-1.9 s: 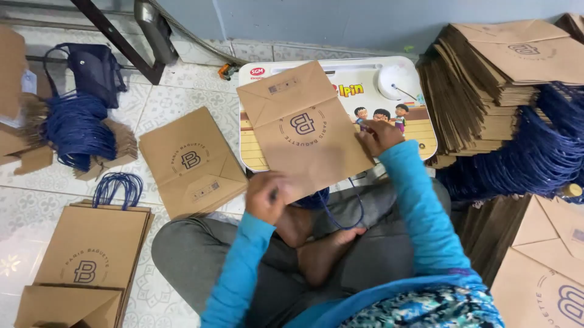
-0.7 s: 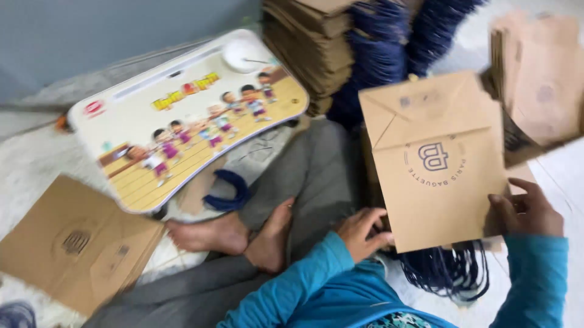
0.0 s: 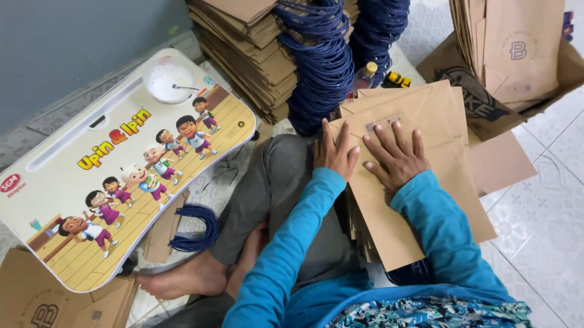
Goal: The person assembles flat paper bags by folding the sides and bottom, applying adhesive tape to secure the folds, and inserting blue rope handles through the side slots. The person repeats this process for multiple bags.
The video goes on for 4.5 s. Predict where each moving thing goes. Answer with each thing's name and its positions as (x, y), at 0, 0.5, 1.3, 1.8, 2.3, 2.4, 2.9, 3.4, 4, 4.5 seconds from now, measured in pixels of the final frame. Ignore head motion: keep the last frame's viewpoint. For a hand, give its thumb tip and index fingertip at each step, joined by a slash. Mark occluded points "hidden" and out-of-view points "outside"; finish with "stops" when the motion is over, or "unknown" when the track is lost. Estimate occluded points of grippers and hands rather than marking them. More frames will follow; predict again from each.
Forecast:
brown paper bag with blue handles: (412, 175) (416, 177) (419, 170) (422, 169) (422, 169) (421, 168) (418, 170) (416, 172) (387, 201) hidden
left hand: (358, 148)/(346, 122) (348, 131)/(340, 128) (341, 129)/(340, 129) (346, 114)/(341, 120) (350, 139)/(343, 126) (346, 134)/(343, 131) (358, 135)/(347, 126) (351, 130)/(335, 130) (368, 152)/(334, 126) (77, 324)/(78, 318)
right hand: (364, 168)/(365, 137) (366, 170)/(363, 148) (364, 157)/(365, 145) (364, 157)/(367, 145) (365, 157)/(366, 142) (365, 157)/(366, 142) (365, 156)/(366, 143) (362, 158)/(364, 143) (386, 173)/(381, 143) outside

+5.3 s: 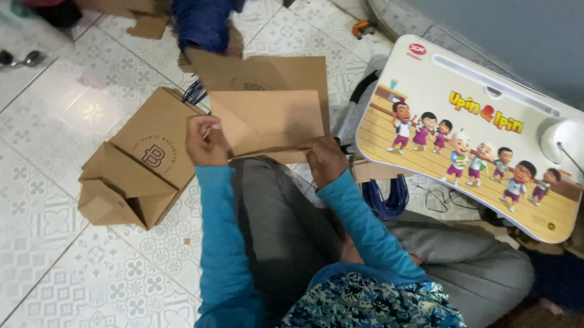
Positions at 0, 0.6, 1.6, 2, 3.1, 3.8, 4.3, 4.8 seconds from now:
brown paper bag without handles: (260, 108) (403, 98) (430, 114) (443, 129) (445, 139) (444, 140) (448, 136) (440, 140)
thin glue brush: (570, 157) (570, 157) (573, 160) (580, 164) (468, 155) (475, 153) (507, 178) (504, 148)
left hand: (211, 125)/(214, 121) (403, 159)/(420, 116) (447, 165)/(442, 130) (443, 172)/(450, 133) (428, 154)/(423, 154) (417, 159)/(417, 154) stops
right hand: (310, 149)/(298, 147) (504, 200)/(485, 195) (577, 174)/(582, 169) outside (489, 164)/(484, 156) (492, 168)/(488, 162) (513, 182)/(513, 172) (518, 161)/(513, 162)

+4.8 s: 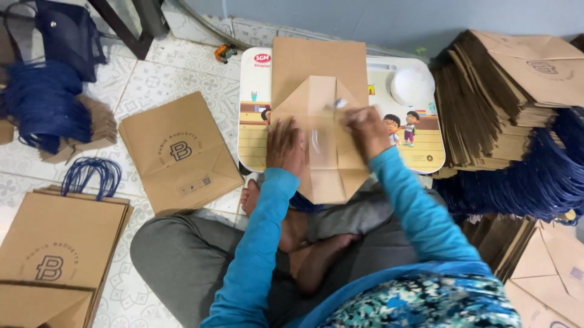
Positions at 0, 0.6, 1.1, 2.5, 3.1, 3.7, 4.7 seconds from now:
thin glue brush: (347, 109) (416, 93) (409, 94) (373, 107) (338, 84) (330, 83) (313, 88)
left hand: (302, 145)/(298, 137) (297, 130)/(299, 113) (297, 128)/(299, 113) (299, 131)/(301, 112) (299, 129)/(299, 112) (298, 129)/(301, 114) (301, 129)/(300, 123)
right hand: (358, 115)/(358, 117) (422, 96)/(421, 94) (421, 99)/(417, 99) (387, 109)/(386, 106) (348, 88)/(346, 86) (343, 88)/(341, 83) (322, 93)/(319, 91)

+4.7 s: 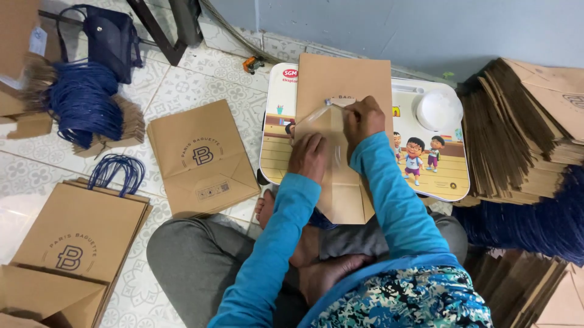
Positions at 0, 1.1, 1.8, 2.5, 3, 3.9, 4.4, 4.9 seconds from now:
brown paper bag without handles: (343, 135) (342, 110) (343, 112) (340, 113) (344, 115) stops
thin glue brush: (339, 106) (451, 129) (394, 189) (402, 176) (385, 191) (385, 194) (384, 190) (354, 190)
left hand: (324, 146)/(324, 140) (323, 169)/(321, 143) (324, 175)/(321, 148) (325, 176)/(322, 149) (324, 175)/(322, 148) (325, 185)/(321, 150) stops
right hand: (348, 112)/(345, 110) (460, 127)/(455, 125) (408, 190)/(408, 183) (416, 179)/(416, 175) (401, 196)/(400, 191) (399, 203)/(397, 197) (399, 198)/(398, 192) (370, 191)/(364, 187)

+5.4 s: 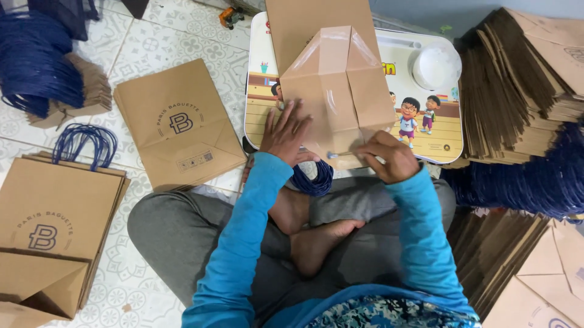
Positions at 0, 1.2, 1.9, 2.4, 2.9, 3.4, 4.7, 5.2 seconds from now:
brown paper bag without handles: (330, 80) (335, 62) (333, 49) (328, 42) (319, 68) (370, 164) (378, 110) (366, 70)
thin glue brush: (344, 154) (457, 70) stops
left hand: (320, 158)/(310, 119) (297, 105)/(306, 83) (313, 120)/(319, 93) (326, 98)/(323, 74) (318, 134)/(310, 106) (293, 206)/(274, 180) (252, 110)/(223, 83) (296, 62)/(298, 37)
right hand: (363, 156)/(357, 151) (399, 137)/(406, 123) (332, 92)/(341, 68) (329, 85)/(346, 59) (338, 77)/(350, 53) (358, 156)/(382, 126) (341, 199)/(333, 189) (372, 127)/(377, 108)

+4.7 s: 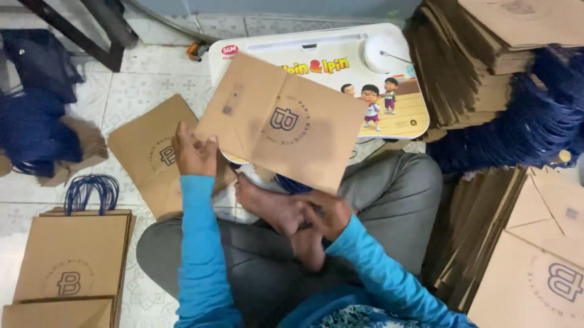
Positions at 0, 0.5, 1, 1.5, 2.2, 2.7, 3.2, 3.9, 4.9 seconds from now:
brown paper bag without handles: (281, 120) (284, 85) (278, 74) stops
thin glue brush: (394, 56) (394, 56) (394, 56) (394, 56) (388, 65) (409, 52) (334, 117) (315, 141) (334, 145)
blue rope handles with cardboard strip: hidden hidden hidden (290, 175) (332, 120) (327, 115) (314, 121) stops
left hand: (214, 140)/(182, 122) (249, 88)/(246, 66) (283, 190)/(268, 170) (282, 190)/(269, 171) (313, 138)/(302, 119) (297, 131)/(297, 123) (295, 144)/(290, 128) (294, 145)/(294, 128) (292, 144)/(296, 124)
right hand: (303, 203)/(294, 196) (325, 131)/(325, 113) (310, 171)/(312, 163) (312, 176)/(312, 163) (403, 73)/(402, 70) (422, 74)/(422, 67) (351, 129)/(348, 123) (327, 153)/(323, 150) (344, 148)/(340, 146)

